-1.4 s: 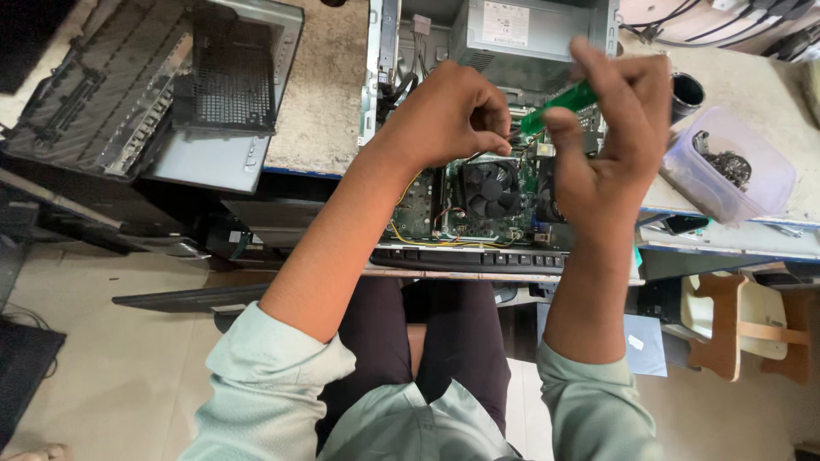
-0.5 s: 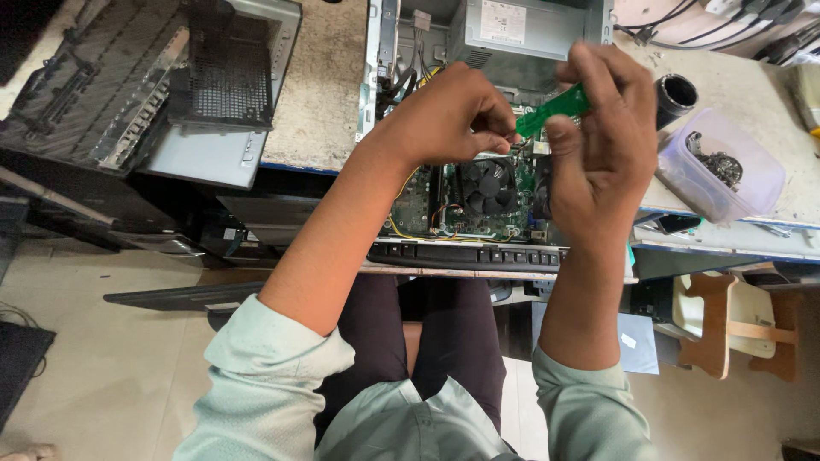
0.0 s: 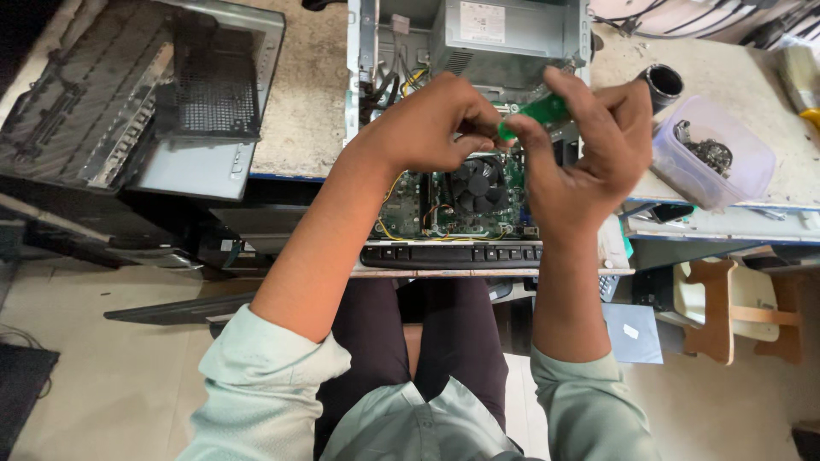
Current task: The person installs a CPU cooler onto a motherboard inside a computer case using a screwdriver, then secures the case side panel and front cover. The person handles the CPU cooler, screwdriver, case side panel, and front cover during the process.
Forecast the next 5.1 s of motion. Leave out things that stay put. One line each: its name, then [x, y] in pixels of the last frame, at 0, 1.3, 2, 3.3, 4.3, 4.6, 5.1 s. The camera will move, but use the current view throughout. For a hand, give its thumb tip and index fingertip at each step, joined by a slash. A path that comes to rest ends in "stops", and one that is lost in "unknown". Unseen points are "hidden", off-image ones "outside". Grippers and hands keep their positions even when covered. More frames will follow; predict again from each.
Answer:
left hand: [493, 155]/[503, 145] [490, 157]/[478, 136] [482, 152]/[494, 143] [494, 147]/[487, 137] [491, 153]/[502, 144] [466, 145]/[477, 145] [456, 142]/[493, 137]
right hand: [518, 120]/[554, 66] [506, 109]/[532, 59] [506, 114]/[528, 56] [522, 120]/[546, 58] [517, 110]/[534, 65] [507, 114]/[533, 69] [521, 107]/[555, 56]

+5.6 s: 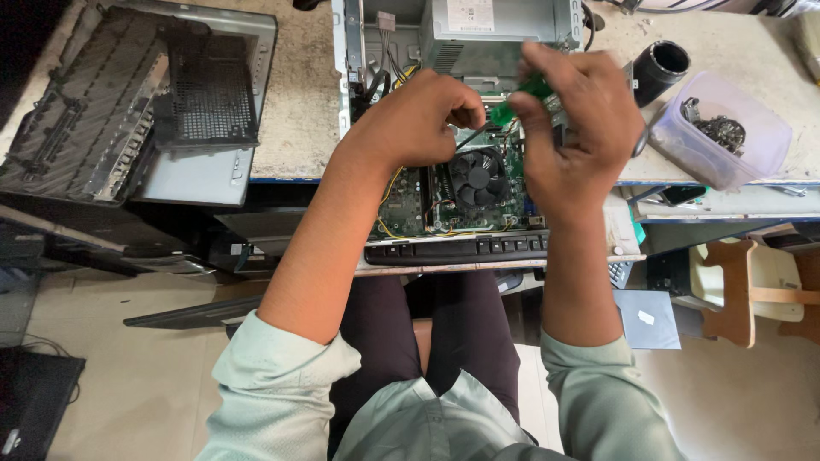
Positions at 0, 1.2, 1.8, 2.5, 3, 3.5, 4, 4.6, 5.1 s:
green-handled screwdriver: [502, 114] [517, 189] [509, 187] [500, 186] [499, 186] [496, 200] [494, 191] [505, 187] [500, 186]
left hand: [446, 137]/[475, 126] [442, 139]/[460, 123] [442, 115]/[458, 105] [442, 107]/[448, 104] [443, 111]/[453, 106] [440, 106]/[449, 101] [435, 104]/[439, 105] [438, 105]/[447, 100] [436, 105]/[448, 101]
right hand: [506, 92]/[531, 46] [518, 185]/[562, 148] [514, 188]/[555, 145] [526, 181]/[547, 141] [523, 176]/[548, 138] [497, 196]/[534, 177] [508, 171]/[544, 142] [522, 172]/[546, 138] [514, 178]/[540, 137]

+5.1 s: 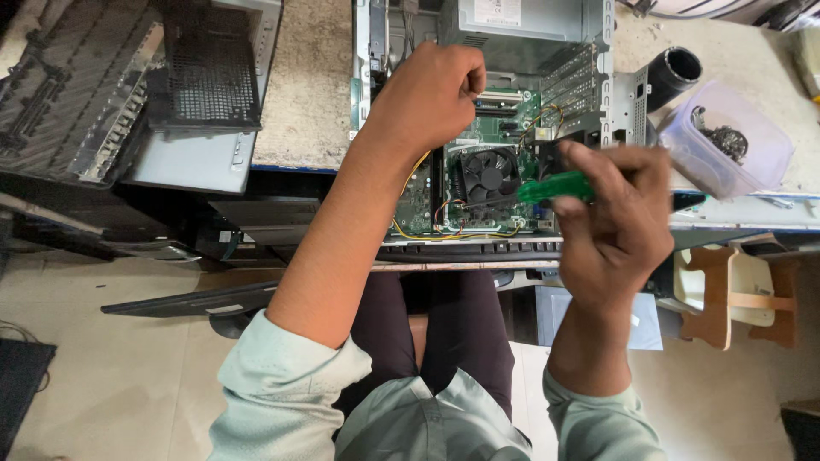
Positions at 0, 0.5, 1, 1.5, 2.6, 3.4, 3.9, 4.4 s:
green-handled screwdriver: [530, 192] [535, 193] [625, 125] [652, 127] [668, 109] [643, 118] [664, 117] [655, 101]
left hand: [459, 96]/[472, 92] [461, 93]/[474, 88] [473, 96]/[485, 91] [495, 118]/[496, 107] [496, 117]/[495, 107] [505, 117]/[506, 109] [537, 139]/[544, 119] [534, 114]/[535, 100]
right hand: [545, 184]/[581, 144] [545, 181]/[599, 154] [635, 102]/[722, 61] [644, 111]/[732, 71] [635, 115]/[696, 55] [611, 112]/[673, 62] [636, 114]/[686, 79] [642, 91]/[694, 37]

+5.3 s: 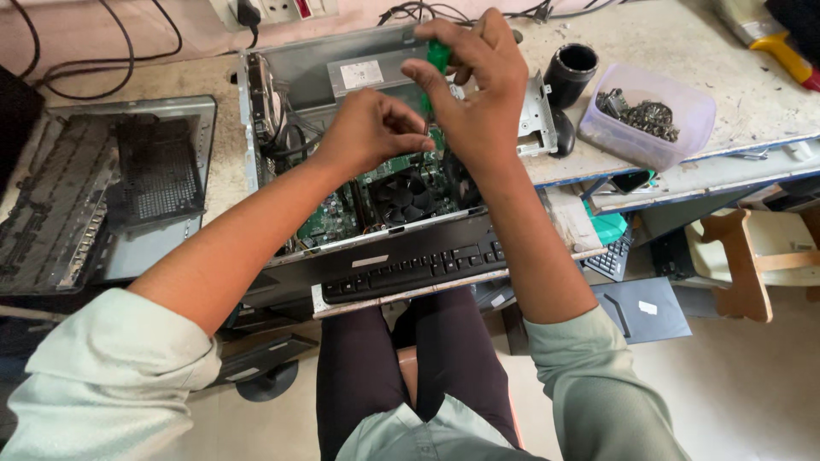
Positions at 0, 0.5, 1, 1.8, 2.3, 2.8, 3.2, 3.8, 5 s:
left hand: [429, 146]/[420, 136] [430, 140]/[424, 137] [428, 131]/[424, 134] [443, 133]/[455, 113] [438, 115]/[438, 89] [441, 121]/[405, 19] [441, 124]/[415, 26] [439, 122]/[418, 24] [437, 110]/[442, 80]
right hand: [407, 65]/[414, 23] [409, 80]/[410, 18] [410, 85]/[408, 16] [420, 73]/[425, 24] [427, 83]/[422, 21] [424, 75]/[428, 28] [420, 75]/[422, 24] [412, 81]/[411, 27] [423, 74]/[428, 12]

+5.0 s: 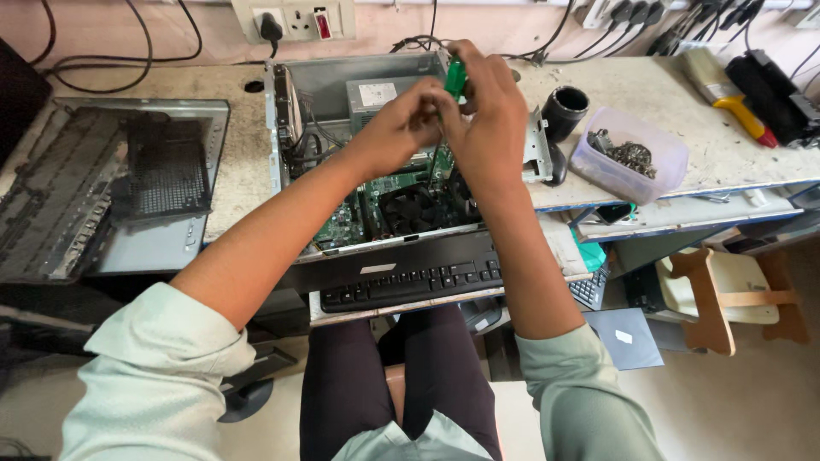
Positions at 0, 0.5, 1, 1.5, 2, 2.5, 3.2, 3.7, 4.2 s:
green-handled screwdriver: [446, 113] [442, 127] [454, 119] [442, 118] [445, 123] [445, 121] [447, 111] [412, 125] [410, 127]
left hand: [446, 129]/[453, 104] [447, 145]/[449, 119] [450, 130]/[451, 103] [451, 135]/[446, 60] [454, 144]/[452, 67] [438, 126]/[444, 73] [399, 77]/[391, 73] [391, 52]/[386, 51] [393, 58]/[389, 55]
right hand: [441, 94]/[452, 42] [441, 100]/[445, 61] [444, 88]/[455, 50] [437, 92]/[445, 56] [437, 98]/[449, 52] [438, 98]/[441, 45] [444, 102]/[464, 47] [410, 111]/[432, 66] [412, 111]/[430, 70]

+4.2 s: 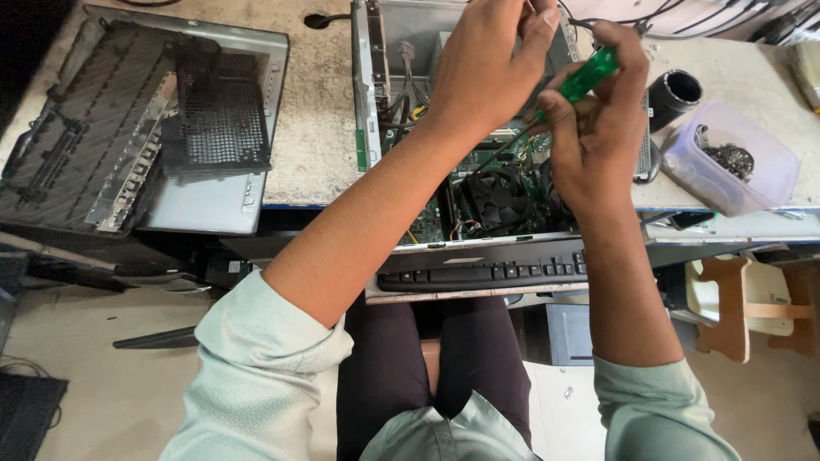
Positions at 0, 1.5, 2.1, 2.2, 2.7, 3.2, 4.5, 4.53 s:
green-handled screwdriver: [546, 113] [575, 61] [504, 90] [508, 80] [510, 91] [514, 99] [529, 95] [528, 93]
left hand: [550, 16]/[540, 10] [643, 53]/[592, 42] [502, 22]/[496, 10] [522, 15]/outside [564, 37]/[516, 3] [575, 33]/[530, 14] [594, 85]/[590, 33] [584, 82]/[577, 35]
right hand: [550, 90]/[609, 43] [569, 60]/[586, 63] [508, 116]/[492, 110] [504, 112]/[490, 111] [497, 132]/[502, 117] [500, 139]/[498, 130] stops

